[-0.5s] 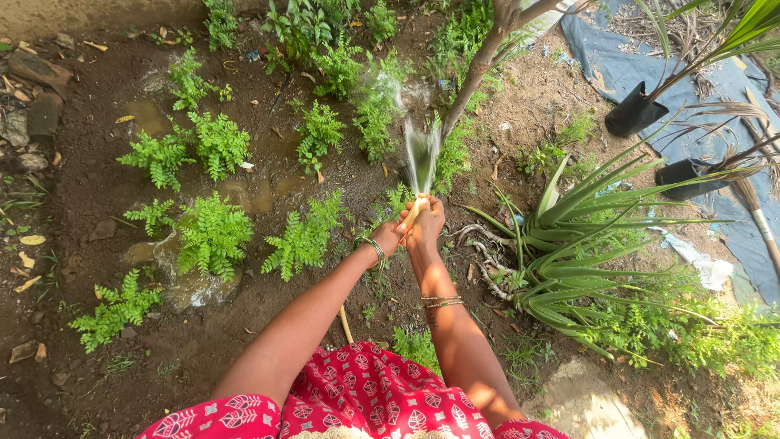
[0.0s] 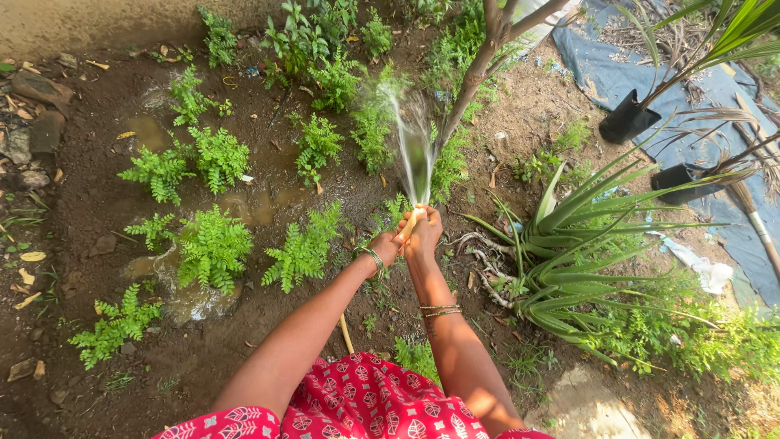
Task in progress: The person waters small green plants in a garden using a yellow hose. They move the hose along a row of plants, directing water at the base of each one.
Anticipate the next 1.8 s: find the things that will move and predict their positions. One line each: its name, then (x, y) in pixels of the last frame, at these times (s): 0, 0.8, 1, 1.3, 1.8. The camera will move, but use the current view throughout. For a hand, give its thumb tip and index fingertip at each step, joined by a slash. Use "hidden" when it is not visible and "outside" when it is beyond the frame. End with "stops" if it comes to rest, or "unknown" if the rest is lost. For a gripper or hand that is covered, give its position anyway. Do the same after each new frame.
left hand: (406, 234)/(403, 249) (403, 240)/(402, 248) (401, 237)/(402, 243) (402, 234)/(402, 239) (401, 226)/(402, 228)
right hand: (424, 208)/(420, 206) (422, 209)/(420, 208) (423, 205)/(419, 203) (421, 203)/(417, 201) (418, 193)/(413, 191)

